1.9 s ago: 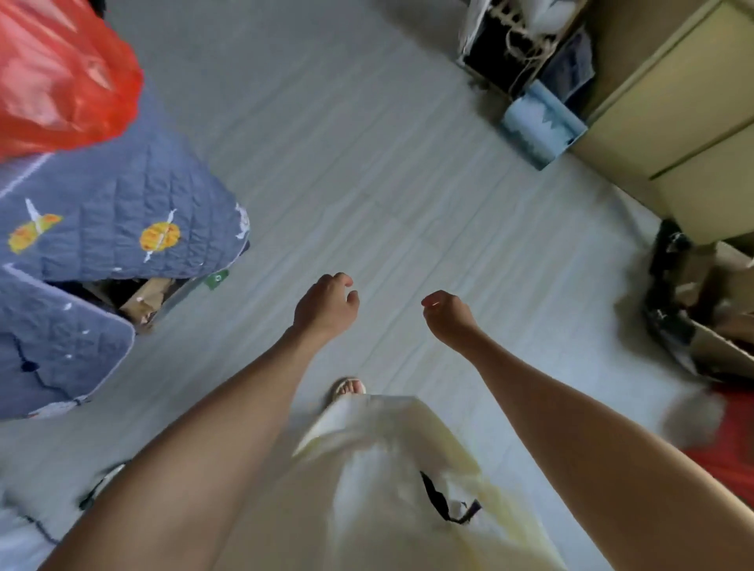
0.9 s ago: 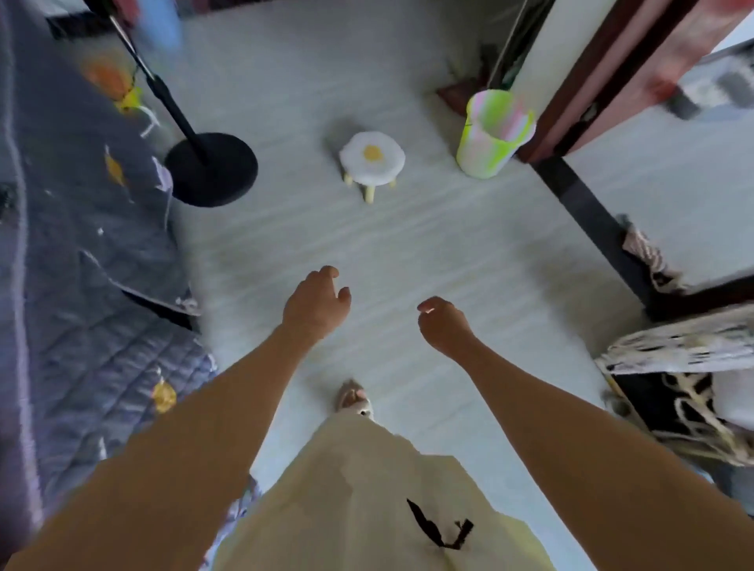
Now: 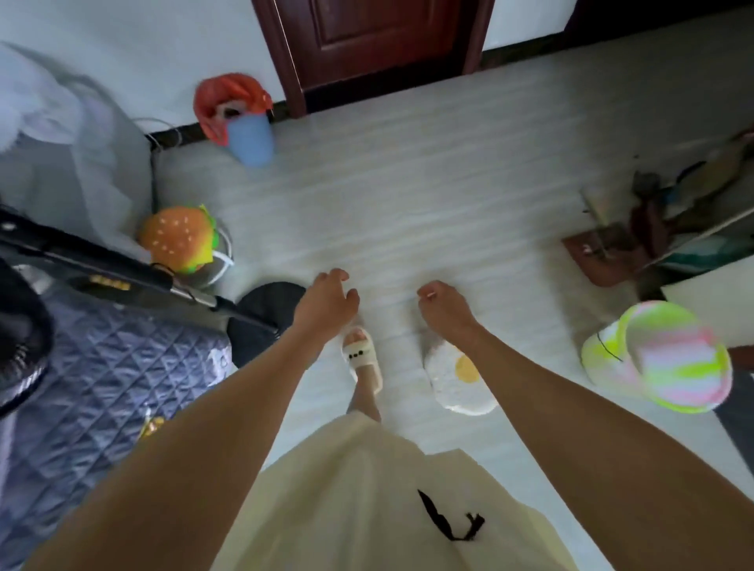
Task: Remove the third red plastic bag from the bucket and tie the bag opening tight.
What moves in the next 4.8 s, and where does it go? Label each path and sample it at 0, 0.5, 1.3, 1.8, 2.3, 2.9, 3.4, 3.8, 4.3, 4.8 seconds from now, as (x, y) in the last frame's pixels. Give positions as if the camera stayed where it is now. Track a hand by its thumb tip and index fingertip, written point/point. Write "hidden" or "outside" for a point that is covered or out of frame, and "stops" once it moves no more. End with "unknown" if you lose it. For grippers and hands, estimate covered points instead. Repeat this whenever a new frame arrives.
red plastic trash bag: (231, 104) (231, 104) (231, 104) (236, 115) (236, 105) (236, 97) (237, 85) (234, 95) (230, 97) (227, 94)
left hand: (353, 288)/(346, 274) (285, 80)/(280, 83) (205, 95)/(209, 104) (201, 116)/(207, 123) (200, 115)/(200, 118) (204, 97)/(202, 101) (200, 58)/(204, 61) (203, 60)/(209, 66) (186, 74)/(194, 77) (215, 119)/(213, 121)
right hand: (424, 300)/(416, 294) (341, 88)/(340, 93) (259, 82)/(257, 86) (257, 93)/(260, 98) (273, 70)/(268, 72) (255, 62)/(255, 64) (235, 36)/(231, 37) (224, 72)/(223, 62) (212, 93)/(211, 95) (215, 65)/(211, 68)

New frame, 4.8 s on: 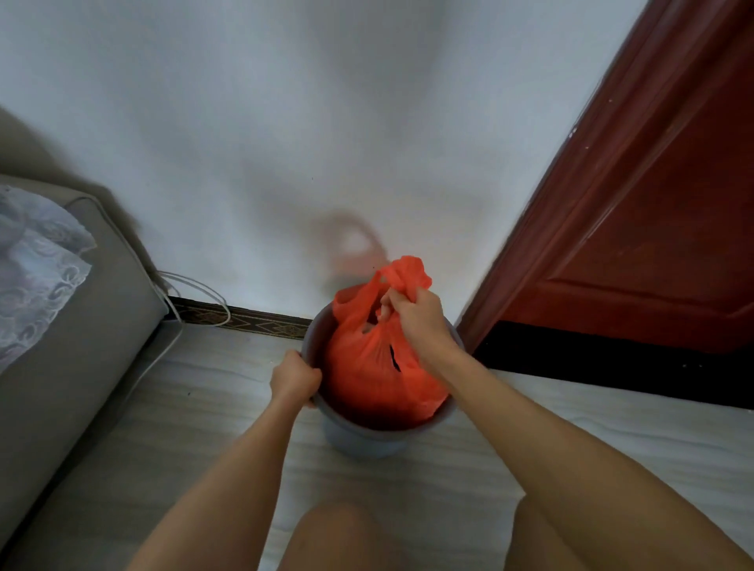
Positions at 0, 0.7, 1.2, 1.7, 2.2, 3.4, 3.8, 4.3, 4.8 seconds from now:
red plastic trash bag: (379, 353) (445, 314) (509, 287) (521, 321) (511, 330) (532, 355) (523, 349) (506, 359) (504, 345)
grey bucket rim ring: (382, 365) (419, 353) (474, 340) (492, 369) (480, 379) (507, 394) (504, 388) (484, 396) (504, 382)
left hand: (314, 372)/(307, 366) (359, 371)/(353, 372) (388, 307)/(352, 293) (437, 342)/(411, 315) (446, 424)/(388, 339) (550, 270)/(549, 278) (542, 260)/(567, 272) (519, 256)/(539, 267) (535, 226)/(555, 243)
right hand: (391, 290)/(385, 301) (521, 193)/(508, 194) (645, 77)/(643, 76) (627, 154)/(629, 151) (638, 170)/(645, 166) (636, 198)/(618, 187) (544, 389)/(576, 349) (529, 406)/(549, 361) (571, 332)/(552, 324)

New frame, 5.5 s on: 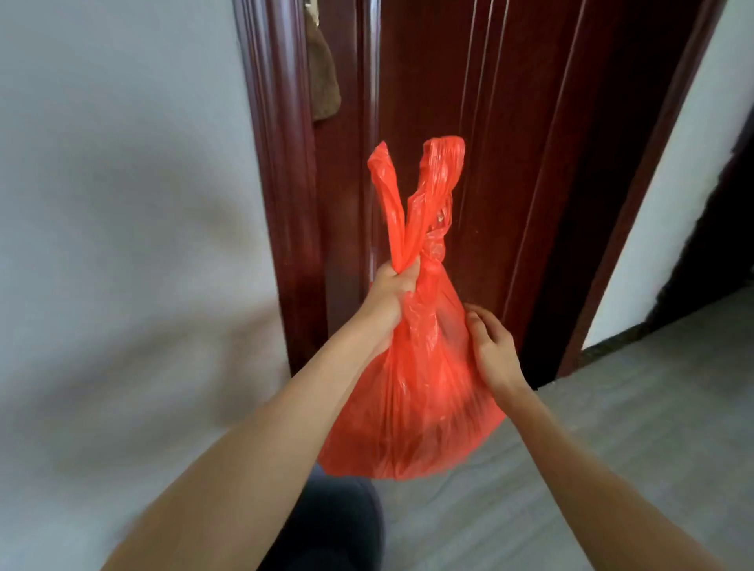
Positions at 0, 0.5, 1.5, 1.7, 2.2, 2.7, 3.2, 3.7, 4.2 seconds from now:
red plastic trash bag: (412, 389) outside outside outside outside outside outside outside outside
left hand: (418, 250)/(433, 261) (588, 471)/(605, 488) (586, 538)/(589, 529) (585, 558)/(595, 549) (549, 526)/(552, 518) (620, 558)/(619, 564) (583, 527)/(592, 532) (593, 535)/(598, 535) (587, 544)/(597, 545)
right hand: (469, 312)/(459, 302) (587, 525)/(605, 477) (709, 567)/(680, 569) outside outside outside outside/(657, 569) outside outside

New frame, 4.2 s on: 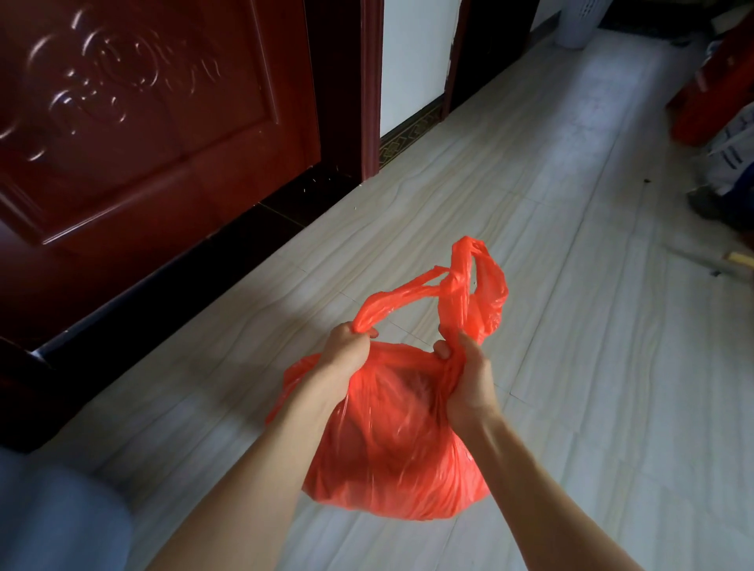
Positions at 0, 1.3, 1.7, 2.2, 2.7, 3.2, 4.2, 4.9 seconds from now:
red plastic trash bag: (391, 430) (397, 445) (391, 447) (392, 444) (389, 447) (387, 447) (384, 447) (389, 460)
left hand: (362, 336)/(377, 331) (354, 367)/(373, 332) (396, 364)/(385, 327) (377, 356)/(386, 342) (360, 350)/(371, 337) (388, 328)/(393, 302) (242, 380)/(234, 399) (322, 357)/(358, 352)
right hand: (451, 326)/(442, 331) (406, 361)/(389, 362) (414, 336)/(394, 340) (406, 337)/(406, 311) (385, 367)/(381, 369) (404, 336)/(389, 347) (484, 369)/(490, 361) (409, 368)/(407, 358)

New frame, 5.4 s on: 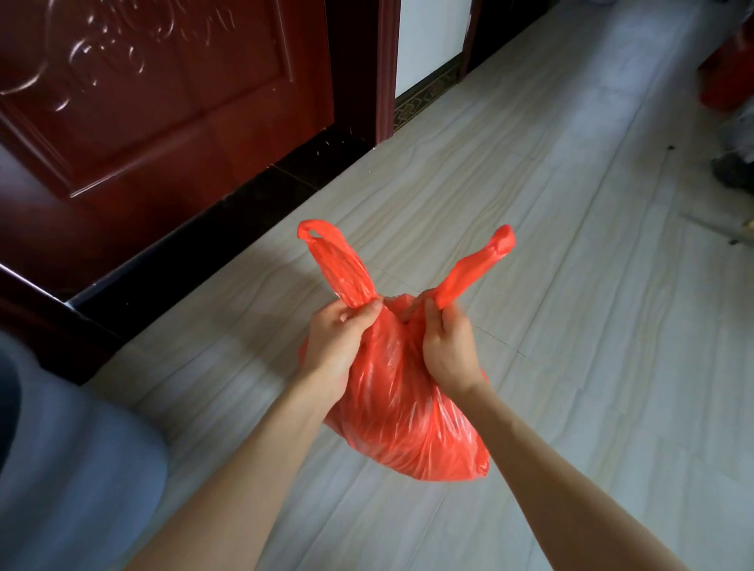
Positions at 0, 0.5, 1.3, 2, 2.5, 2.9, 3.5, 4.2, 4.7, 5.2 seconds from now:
red plastic trash bag: (403, 394) (402, 401) (405, 404) (412, 408) (411, 411) (406, 406) (403, 413) (399, 406) (399, 406) (380, 416)
left hand: (387, 300)/(389, 304) (385, 292)/(379, 298) (367, 269)/(391, 298) (406, 329)/(423, 304) (405, 290)/(420, 310) (400, 307)/(396, 303) (408, 298)/(403, 335) (406, 336)/(409, 329) (381, 336)/(395, 312) (377, 322)/(388, 307)
right hand: (429, 297)/(406, 316) (425, 299)/(413, 319) (432, 299)/(418, 307) (435, 308)/(428, 317) (431, 305)/(424, 314) (456, 298)/(455, 315) (418, 325)/(413, 308) (406, 364)/(396, 367) (403, 347)/(407, 335) (414, 352)/(405, 352)

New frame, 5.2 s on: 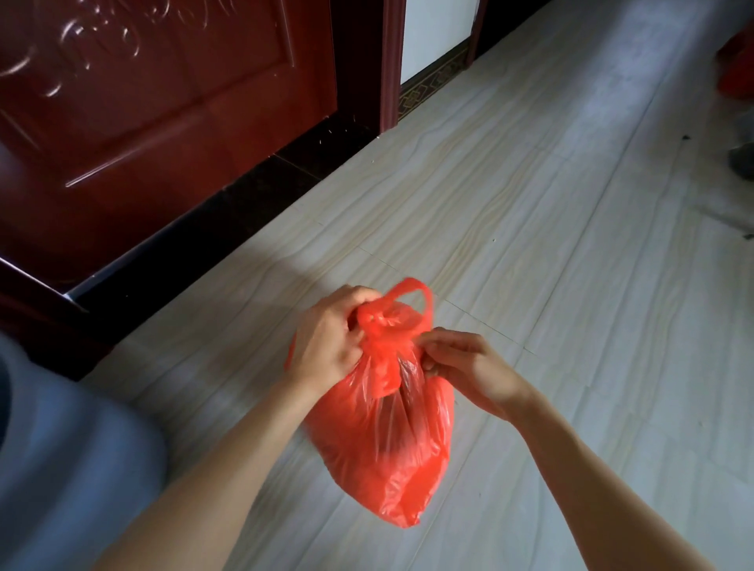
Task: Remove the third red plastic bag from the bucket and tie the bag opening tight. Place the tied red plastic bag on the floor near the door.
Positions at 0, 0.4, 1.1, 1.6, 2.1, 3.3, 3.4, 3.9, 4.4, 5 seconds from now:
left hand: (381, 320)/(393, 304) (376, 314)/(387, 302) (371, 306)/(369, 301) (332, 303)/(339, 333) (336, 301)/(346, 303) unknown
right hand: (419, 351)/(410, 352) (420, 341)/(403, 341) (380, 305)/(386, 314) (422, 311)/(428, 327) (402, 317)/(394, 281) unknown

